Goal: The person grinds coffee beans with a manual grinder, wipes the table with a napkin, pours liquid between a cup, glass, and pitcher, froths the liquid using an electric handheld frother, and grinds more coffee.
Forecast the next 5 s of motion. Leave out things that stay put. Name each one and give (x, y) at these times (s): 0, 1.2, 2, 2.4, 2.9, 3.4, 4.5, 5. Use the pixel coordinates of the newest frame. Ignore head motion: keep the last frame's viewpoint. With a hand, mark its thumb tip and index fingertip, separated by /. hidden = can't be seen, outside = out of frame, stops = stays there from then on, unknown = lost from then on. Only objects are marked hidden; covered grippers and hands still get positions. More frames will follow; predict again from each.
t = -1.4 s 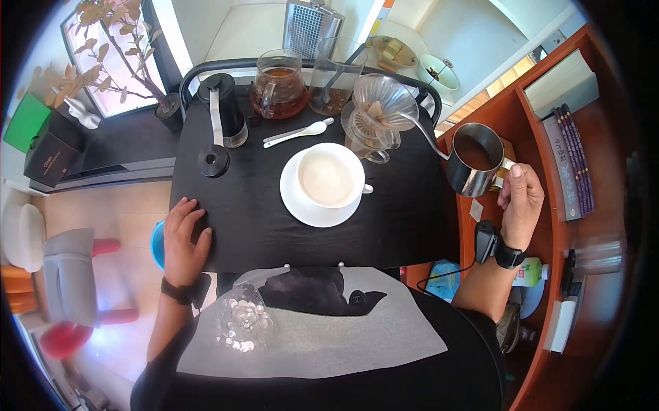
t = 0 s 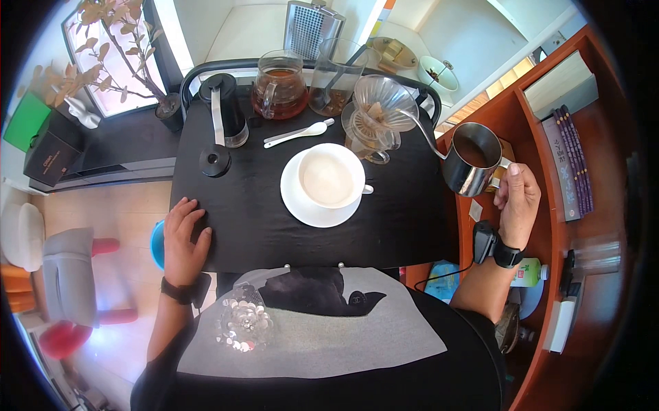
steel gooseneck kettle: (472, 160) (438, 166) (476, 149) (478, 136) (479, 135) (475, 144) (494, 120) (478, 134)
right hand: (514, 163)/(503, 178) (471, 188)/(459, 199) (523, 156)/(514, 177) (521, 129)/(516, 151) (524, 127)/(522, 156) (523, 143)/(518, 169) (538, 97)/(537, 124) (529, 128)/(522, 153)

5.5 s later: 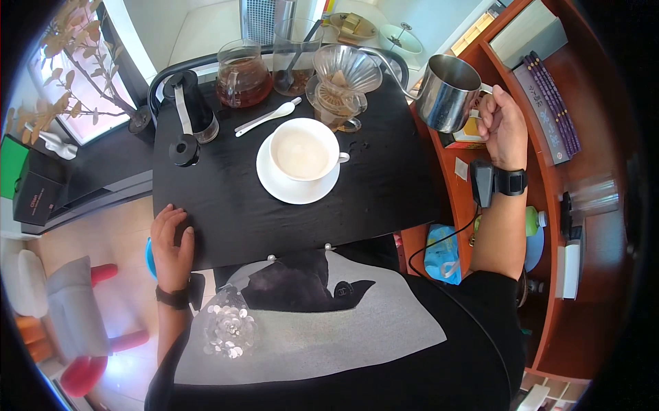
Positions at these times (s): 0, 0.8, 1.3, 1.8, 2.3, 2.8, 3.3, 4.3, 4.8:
steel gooseneck kettle: (448, 94) (444, 88) (431, 130) (411, 112) (402, 110) stops
white cup and saucer: (302, 156) (302, 156) (302, 156) (302, 156) (302, 156) (302, 156) (302, 156) (262, 170) (241, 177)
right hand: (499, 86)/(494, 110) (491, 69)/(493, 98) (475, 137)/(464, 151) (443, 122)/(436, 139) (443, 137)/(433, 133) (422, 272)/(421, 272) (421, 284)/(428, 278) (441, 277)/(443, 277) (441, 255)/(439, 252)

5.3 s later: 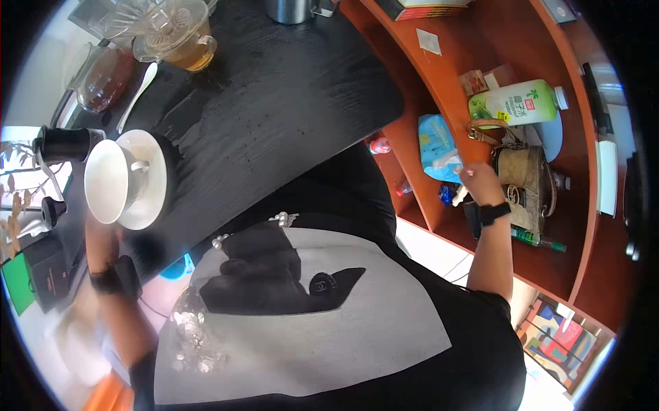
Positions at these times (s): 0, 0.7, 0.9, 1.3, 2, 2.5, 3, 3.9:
white cup and saucer: (122, 181) (111, 215) (113, 225) (111, 210) (102, 194) (103, 180) (94, 183) (74, 271)
beige paper napkin: (460, 193) (157, 151) (164, 149) (154, 140) (175, 97) (203, 94) (173, 125) (133, 180)
left hand: (108, 206)/(113, 200) (100, 243)/(100, 224) (102, 253)/(100, 233) (99, 239)/(99, 218) (90, 227)/(90, 205) (91, 215)/(94, 196) (81, 227)/(84, 207) (72, 304)/(76, 290)
right hand: (465, 169)/(466, 172) (206, 165)/(170, 149) (213, 166)/(182, 155) (188, 178)/(161, 166) (189, 139)/(165, 123) (233, 109)/(207, 97) (190, 111)/(185, 107) (148, 191)/(144, 190)

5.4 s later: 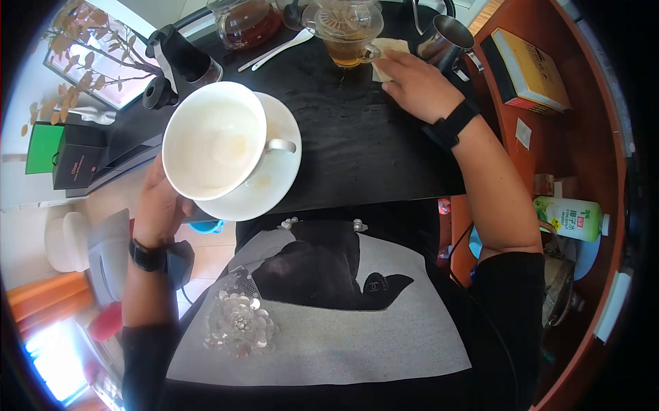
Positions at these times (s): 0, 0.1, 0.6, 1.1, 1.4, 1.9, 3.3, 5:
white cup and saucer: (226, 148) (227, 146) (255, 132) (298, 123) (222, 170) (193, 168) (283, 99) (284, 99)
beige paper napkin: (387, 55) (389, 57) (339, 102) (354, 95) (304, 103) (287, 90) (465, 240) hidden
left hand: (186, 168)/(192, 143) (190, 167)/(196, 143) (216, 147)/(223, 134) (250, 141)/(252, 132) (199, 181)/(203, 171) (178, 183)/(184, 169) (223, 120)/(225, 117) (157, 200)/(163, 202)
right hand: (389, 84)/(383, 63) (390, 87)/(383, 67) (346, 149)/(335, 124) (377, 141)/(367, 109) (321, 134)/(307, 120) (307, 116)/(291, 101) (470, 244)/(469, 232) (437, 226)/(434, 213)

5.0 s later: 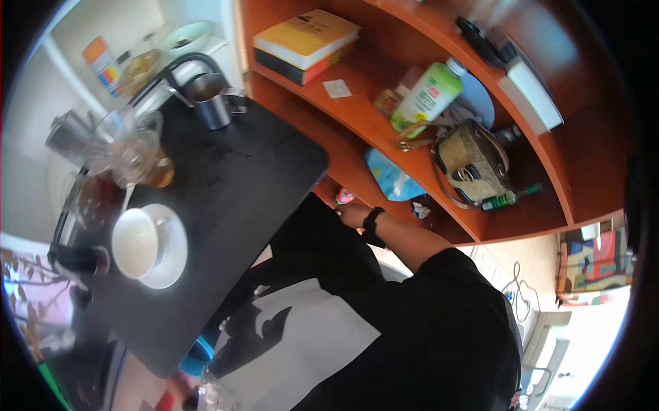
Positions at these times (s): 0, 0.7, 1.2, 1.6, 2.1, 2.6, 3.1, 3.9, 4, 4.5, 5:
black manual coffee grinder: (79, 260) (79, 260) (79, 260) (79, 260) (76, 257) (74, 250) stops
clear ribbed coffee dripper: (120, 150) (120, 150) (120, 150) (120, 150) (120, 150) (120, 150) (115, 147) (119, 126) (121, 125) (111, 99) (120, 124)
left hand: (153, 376)/(158, 375) (201, 338)/(191, 328) (198, 344)/(187, 335) (92, 361)/(82, 356) (94, 258)/(79, 256) stops
right hand: (342, 218)/(333, 211) (274, 223)/(264, 204) (274, 211)/(262, 196) unknown

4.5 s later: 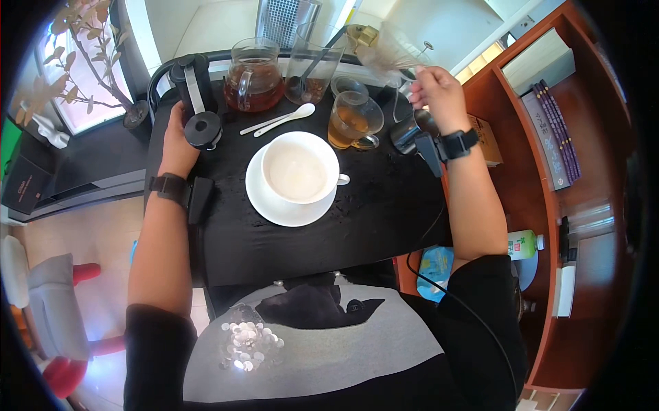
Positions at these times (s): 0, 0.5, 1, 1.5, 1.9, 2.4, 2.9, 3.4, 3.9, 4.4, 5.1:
white cup and saucer: (297, 174) (297, 174) (297, 174) (297, 174) (297, 174) (300, 146) stops
clear ribbed coffee dripper: (391, 55) (361, 70) (361, 76) stops
small glass mug: (353, 121) (353, 121) (353, 121) (353, 121) (353, 121) (353, 121) (353, 121) (357, 118) (368, 114) (357, 107) (349, 104)
right hand: (417, 67)/(413, 76) (377, 75)/(378, 83) (376, 88)/(376, 92) (354, 222)/(353, 211) (319, 227)/(331, 219) (323, 195)/(329, 188) (387, 142)/(382, 144) (378, 134)/(366, 141) (398, 131)/(386, 139) (392, 127)/(384, 129) (383, 124)/(382, 122)

